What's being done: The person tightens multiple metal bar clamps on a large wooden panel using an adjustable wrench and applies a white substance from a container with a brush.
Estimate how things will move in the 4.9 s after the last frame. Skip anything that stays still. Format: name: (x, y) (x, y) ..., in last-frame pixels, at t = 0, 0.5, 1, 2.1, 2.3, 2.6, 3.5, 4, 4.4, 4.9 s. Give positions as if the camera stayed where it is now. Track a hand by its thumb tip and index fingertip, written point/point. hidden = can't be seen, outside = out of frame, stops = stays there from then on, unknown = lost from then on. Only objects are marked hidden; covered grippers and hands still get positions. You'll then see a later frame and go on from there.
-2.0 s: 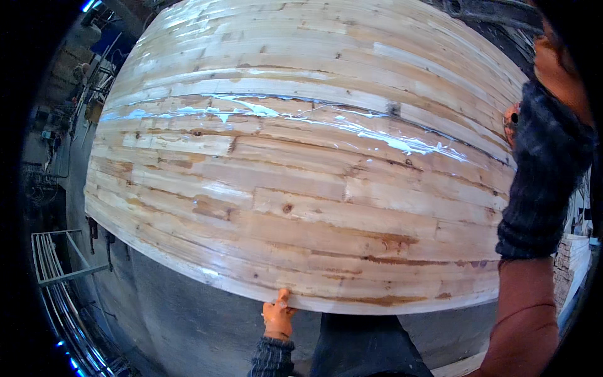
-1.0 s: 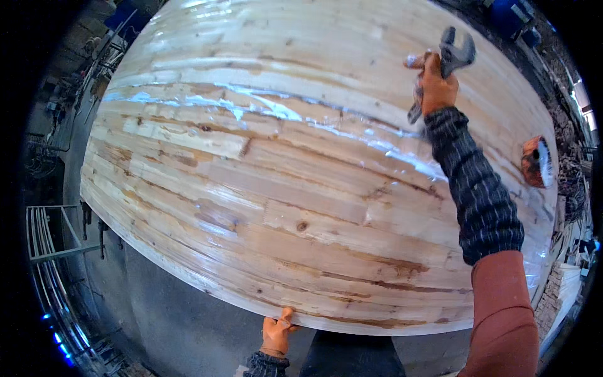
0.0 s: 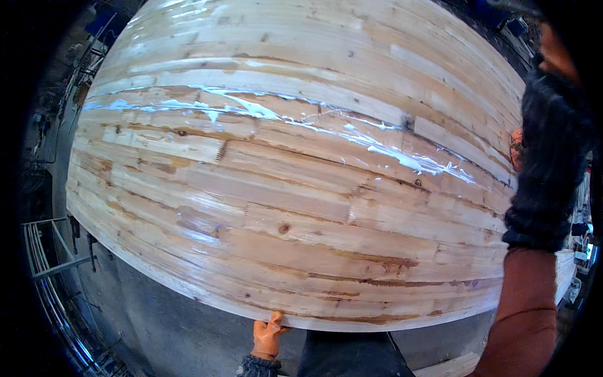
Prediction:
adjustable wrench: (516, 8) (508, 82) (434, 118) (291, 71) (321, 107) (514, 121) (555, 126) (532, 149) (484, 188) (453, 274)
left hand: (278, 319)/(279, 311) (279, 311)/(280, 303) (280, 311)/(283, 304) (287, 308)/(288, 301) (285, 309)/(288, 300) (283, 308)/(285, 301) (309, 315)/(315, 305) (319, 310)/(318, 302) (326, 308)/(327, 302) (282, 296)/(285, 286)
right hand: (489, 33)/(473, 32) (496, 52)/(491, 42) (422, 97)/(409, 108) (254, 56)/(256, 47) (300, 97)/(288, 96) (514, 84)/(498, 77) (567, 120)/(561, 110) (529, 127)/(527, 121) (491, 166)/(473, 167) (453, 258)/(442, 259)

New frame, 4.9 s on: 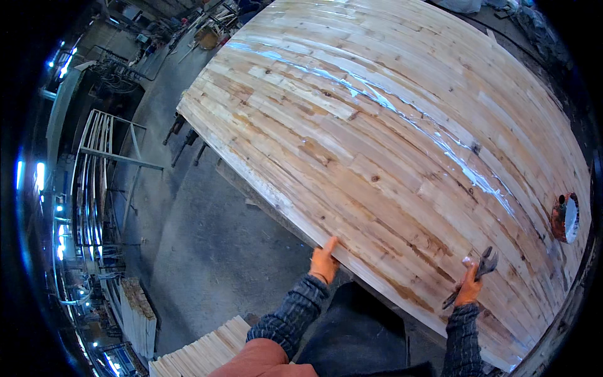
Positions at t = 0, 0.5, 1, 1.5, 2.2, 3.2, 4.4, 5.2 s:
adjustable wrench: (471, 278) (453, 189) (333, 9) outside outside (432, 193) (568, 237) (564, 230)
left hand: (337, 241)/(340, 238) (333, 234)/(333, 235) (283, 199)/(281, 197) (285, 210)/(284, 203) (286, 213)/(284, 205) (276, 201)/(280, 199) (404, 302)/(403, 302) (391, 302)/(391, 301)
right hand: (475, 261)/(466, 262) (455, 158)/(445, 156) outside outside outside (439, 176)/(426, 181) (578, 230)/(576, 224) (568, 223)/(565, 219)

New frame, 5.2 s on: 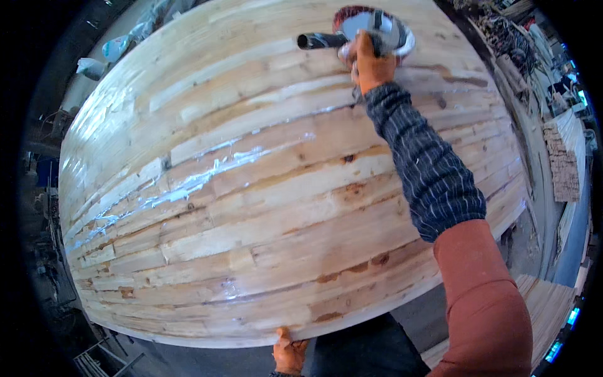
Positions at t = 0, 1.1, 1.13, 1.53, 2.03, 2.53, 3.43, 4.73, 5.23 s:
adjustable wrench: (375, 52) (502, 35) (504, 30) (468, 51) (526, 146) (485, 153) (478, 189) stops
left hand: (284, 330)/(291, 325) (336, 316)/(336, 304) (335, 319)/(335, 307) (324, 320)/(327, 309) (338, 309)/(336, 299) (337, 303)/(336, 295) (457, 278)/(453, 277) (511, 239)/(506, 241) (509, 238)/(504, 241)
right hand: (365, 38)/(359, 42) (505, 21)/(495, 21) (518, 16)/(502, 16) (464, 46)/(456, 50) (521, 137)/(509, 144) (478, 167)/(477, 163) (528, 265)/(529, 259) (519, 216)/(520, 213) (514, 208)/(515, 207)

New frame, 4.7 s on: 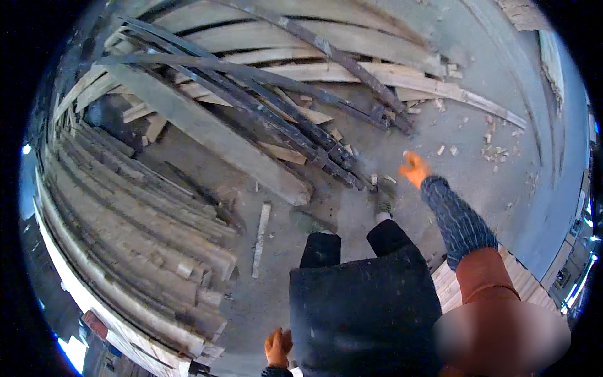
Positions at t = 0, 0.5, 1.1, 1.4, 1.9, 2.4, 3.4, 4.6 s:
long metal bar clamp: (254, 74) (254, 74) (191, 177) (143, 204) (191, 251) (216, 319) outside (148, 338)
left hand: (279, 332)/(279, 328) (289, 320)/(288, 318) (369, 336)/(391, 304) outside outside outside outside outside
right hand: (401, 168)/(407, 153) (398, 133)/(402, 127) (381, 342)/(382, 325) (342, 337)/(342, 322) (171, 312)/(196, 299) outside outside (156, 374)/(159, 371)

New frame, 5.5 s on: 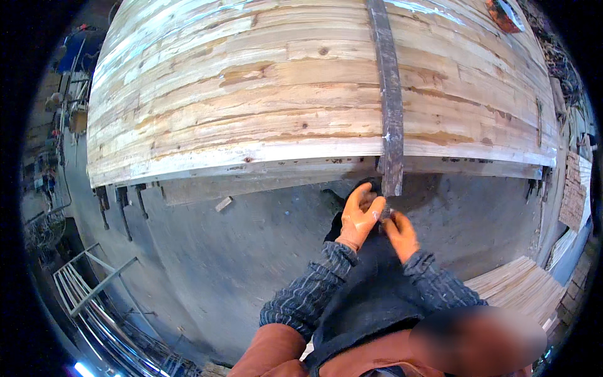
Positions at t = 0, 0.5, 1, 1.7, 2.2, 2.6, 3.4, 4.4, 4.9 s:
adjustable wrench: (539, 123) (539, 123) (539, 123) (539, 123) (539, 123) (539, 123) (517, 140) (413, 227) (419, 211)
long metal bar clamp: (389, 75) (385, 88) (387, 99) (369, 59) (363, 43) (342, 41) (360, 51) (380, 106) (380, 112)
left hand: (382, 201)/(368, 186) (389, 184)/(381, 172) (390, 183)/(366, 160) (379, 211)/(388, 214) (386, 211)/(391, 207) (379, 212)/(377, 209) (376, 206)/(370, 200) (364, 215)/(370, 199) (382, 204)/(386, 190)
right hand: (387, 221)/(390, 214) (392, 216)/(375, 209) (384, 223)/(383, 214) (431, 229)/(421, 228) (472, 235)/(472, 230) (525, 163)/(531, 160) (515, 151)/(511, 142) (437, 246)/(434, 236) (438, 227)/(436, 217)

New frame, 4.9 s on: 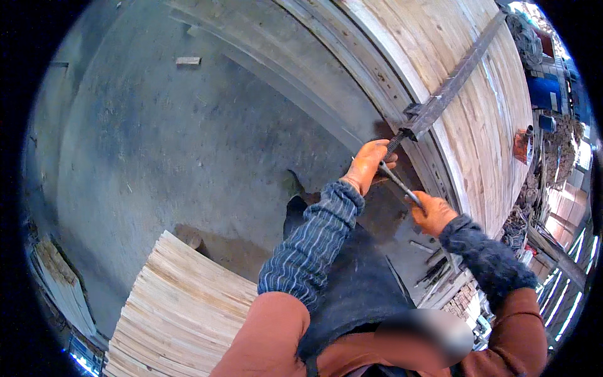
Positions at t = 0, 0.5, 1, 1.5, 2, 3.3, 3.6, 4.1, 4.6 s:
adjustable wrench: (400, 185) (362, 175) (396, 180) (384, 170) (381, 159) (389, 170) (398, 174) (396, 183) (360, 175)
long metal bar clamp: (454, 83) (452, 95) (459, 90) (468, 77) (480, 67) (460, 72) (463, 81) (461, 79) (449, 98)
left hand: (383, 148)/(388, 143) (384, 168)/(371, 136) (365, 156)/(372, 151) (378, 145)/(387, 150) (374, 141)/(375, 137) (364, 142)/(378, 154) (366, 143)/(383, 156) (371, 153)/(373, 148) (386, 167)/(387, 145)
right hand: (414, 208)/(412, 200) (346, 184)/(346, 173) (399, 191)/(396, 183) (382, 175)/(392, 166) (383, 164)/(394, 156) (392, 181)/(400, 169) (419, 192)/(418, 185) (408, 207)/(406, 197) (332, 154)/(330, 143)

